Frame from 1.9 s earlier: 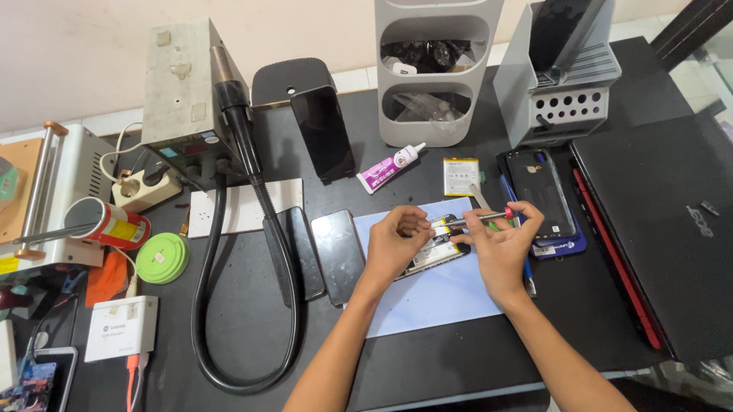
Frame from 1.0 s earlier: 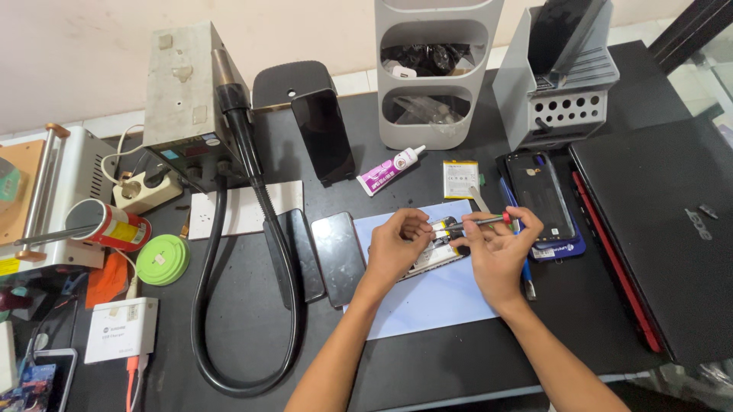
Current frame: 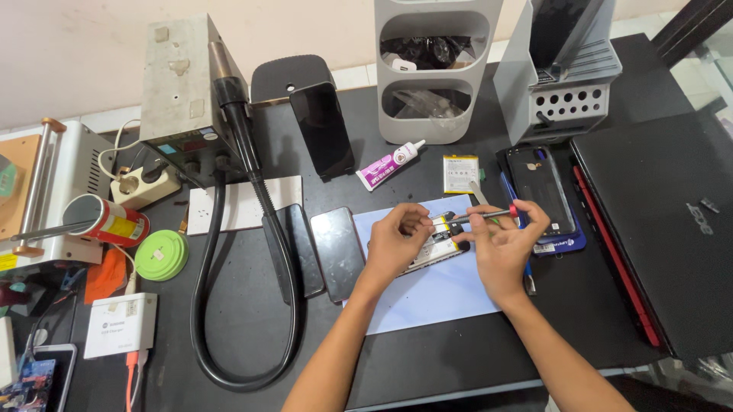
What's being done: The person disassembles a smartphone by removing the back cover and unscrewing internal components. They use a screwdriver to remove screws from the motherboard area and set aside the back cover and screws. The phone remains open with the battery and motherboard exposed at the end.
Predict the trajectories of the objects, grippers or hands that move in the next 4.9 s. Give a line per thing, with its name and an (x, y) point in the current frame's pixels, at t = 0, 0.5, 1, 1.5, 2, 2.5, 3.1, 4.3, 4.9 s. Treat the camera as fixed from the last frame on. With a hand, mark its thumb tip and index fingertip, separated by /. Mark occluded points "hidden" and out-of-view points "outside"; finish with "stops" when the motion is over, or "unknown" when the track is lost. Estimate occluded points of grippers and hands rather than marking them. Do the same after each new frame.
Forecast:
red-capped precision screwdriver: (480, 215) (480, 214) (481, 215) (479, 216) (476, 213) (510, 207) (500, 209) (481, 214) (469, 216)
left hand: (430, 229)/(426, 214) (431, 228)/(426, 216) (432, 229)/(426, 217) (431, 228)/(426, 219) (436, 230)/(431, 220) (446, 243)/(444, 227) (459, 261)/(458, 236) stops
right hand: (474, 218)/(509, 201) (475, 214)/(509, 199) (477, 215)/(511, 202) (474, 213)/(506, 203) (468, 215)/(501, 200) (499, 208)/(547, 185) (488, 213)/(530, 189) (472, 221)/(504, 195) (468, 224)/(488, 200)

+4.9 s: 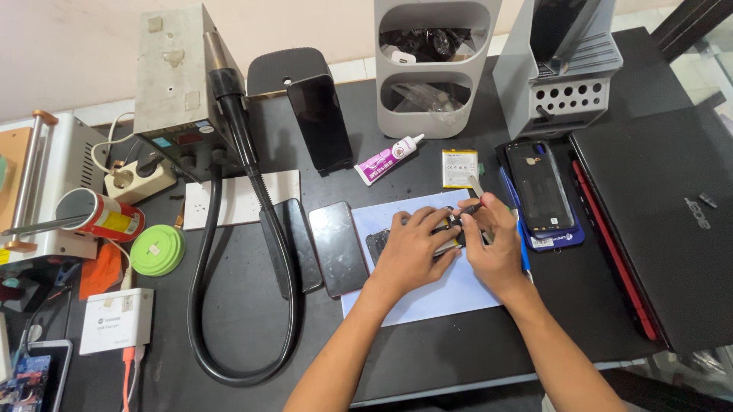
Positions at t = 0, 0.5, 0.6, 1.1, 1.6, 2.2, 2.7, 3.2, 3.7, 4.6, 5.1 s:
red-capped precision screwdriver: (467, 211) (469, 209) (470, 209) (470, 209) (466, 209) (469, 210) (468, 207) (469, 206) (467, 206) (506, 203) (486, 219)
left hand: (457, 255)/(456, 232) (456, 255)/(455, 232) (456, 254)/(456, 233) (457, 254)/(457, 232) (458, 254)/(457, 233) (458, 254)/(457, 232) (457, 254)/(457, 233) (457, 253)/(456, 232) (457, 254)/(456, 233) (458, 257)/(460, 239) (373, 193)/(375, 183)
right hand: (466, 218)/(487, 194) (467, 218)/(491, 194) (468, 217)/(493, 193) (469, 222)/(493, 192) (464, 221)/(482, 193) (465, 219)/(485, 193) (466, 218)/(488, 188) (463, 220)/(488, 185) (464, 219)/(486, 184) (493, 208)/(518, 169) (481, 222)/(481, 199)

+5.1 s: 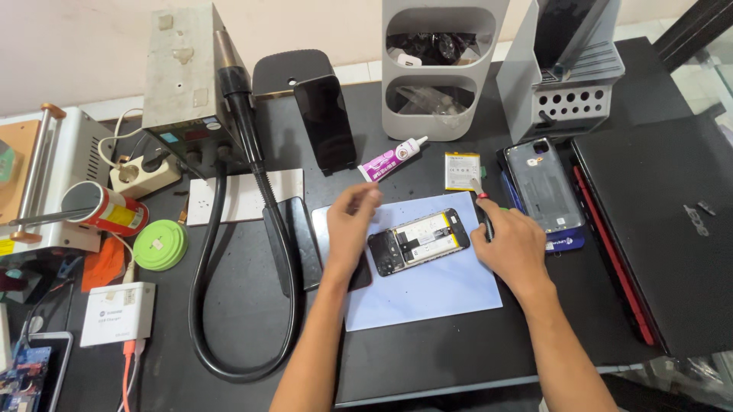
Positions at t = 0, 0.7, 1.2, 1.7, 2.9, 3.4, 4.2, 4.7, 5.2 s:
opened smartphone with exposed battery: (418, 241) (419, 239) (420, 194) (388, 196) (368, 199) (366, 199) (368, 200) (361, 198) (359, 198)
red-capped precision screwdriver: (487, 222) (503, 220) stops
left hand: (375, 194)/(377, 184) (365, 183)/(368, 178) (368, 181)/(367, 172) (382, 193)/(378, 173) (346, 186)/(362, 179) (343, 184)/(360, 176) (346, 186)/(361, 178) (336, 185)/(363, 178) (332, 186)/(359, 180)
right hand: (482, 225)/(482, 203) (430, 260)/(418, 214) (430, 223)/(441, 179) (418, 196)/(421, 185) (435, 192)/(426, 185) (434, 181)/(411, 186) (438, 188)/(426, 188) (401, 215)/(398, 191) (394, 206)/(391, 189)

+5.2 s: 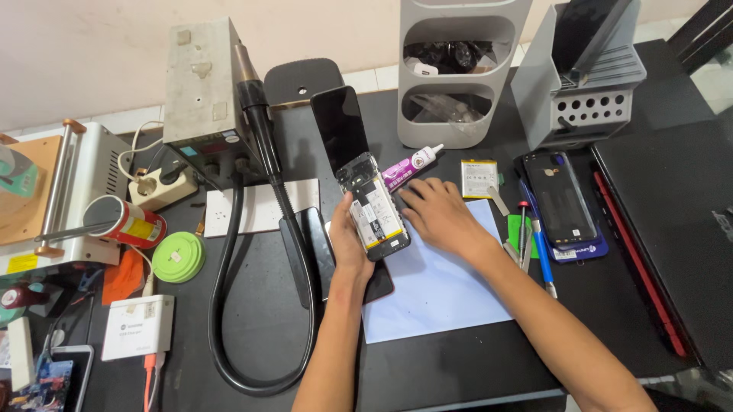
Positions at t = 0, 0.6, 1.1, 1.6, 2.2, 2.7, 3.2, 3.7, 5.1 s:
opened smartphone with exposed battery: (372, 206) (373, 206) (386, 211) (397, 213) (407, 223) (399, 226) (384, 219) (379, 217) (418, 241)
black phone back cover: (559, 198) (559, 198) (556, 196) (546, 174) (463, 209) (460, 210) (452, 198) (462, 190) (551, 186)
left hand: (346, 195)/(372, 188) (352, 195)/(377, 188) (372, 199)/(381, 184) (383, 203)/(391, 187) (399, 212)/(404, 197) (400, 217)/(395, 202) (382, 210)/(378, 200) (376, 207)/(370, 198) (420, 237)/(386, 196)
right hand: (408, 214)/(405, 196) (446, 206)/(432, 195) (533, 200)/(567, 179) (533, 180)/(559, 147) (467, 210)/(470, 174) (468, 207)/(466, 184) (459, 211)/(458, 195) (471, 202)/(472, 188) (513, 210)/(518, 198)

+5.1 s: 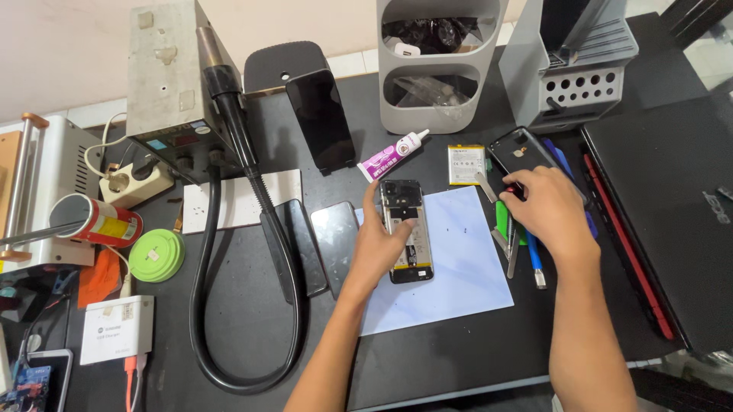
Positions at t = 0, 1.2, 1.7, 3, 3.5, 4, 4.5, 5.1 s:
opened smartphone with exposed battery: (407, 230) (419, 247) stops
red-capped precision screwdriver: (511, 220) (489, 191) (467, 196) (470, 193) (486, 188) (488, 184) (460, 195) (447, 200)
left hand: (409, 226)/(373, 185) (422, 240)/(381, 199) (431, 242)/(413, 202) (440, 235)/(438, 227) (441, 232)/(441, 223) (442, 228)/(441, 221) (404, 228)/(402, 227) (412, 232)/(412, 228)
right hand: (503, 195)/(508, 183) (502, 160)/(505, 156) (483, 164)/(487, 159) (487, 165)/(492, 157) (509, 154)/(516, 147) (515, 149)/(521, 144) (479, 172)/(482, 166) (465, 185)/(480, 171)

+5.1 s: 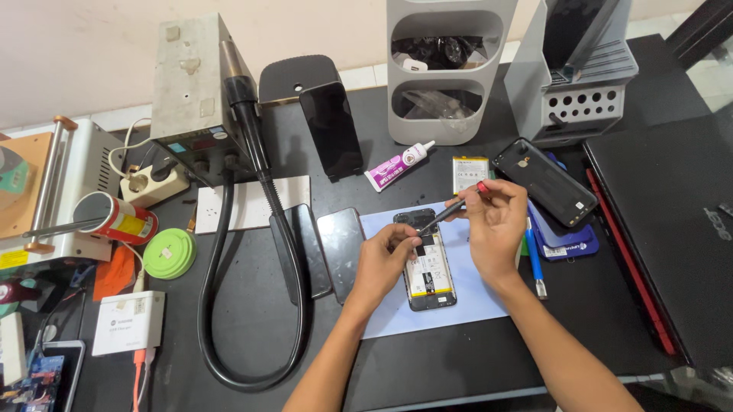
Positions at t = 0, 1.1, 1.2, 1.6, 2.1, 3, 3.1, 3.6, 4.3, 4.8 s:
red-capped precision screwdriver: (451, 209) (445, 210) (445, 210) (450, 207) (453, 206) (443, 205) (443, 205) (419, 210) stops
left hand: (417, 240)/(416, 236) (414, 235)/(413, 230) (413, 234)/(413, 230) (415, 233)/(410, 227) (418, 235)/(411, 226) (402, 235)/(400, 226) stops
right hand: (469, 196)/(484, 182) (441, 218)/(472, 192) (437, 218)/(469, 191) (442, 211)/(474, 185) (444, 210)/(479, 184) (437, 210)/(464, 190) (435, 212)/(461, 191) (421, 227)/(428, 197) (424, 216)/(434, 181) (419, 218)/(427, 185)

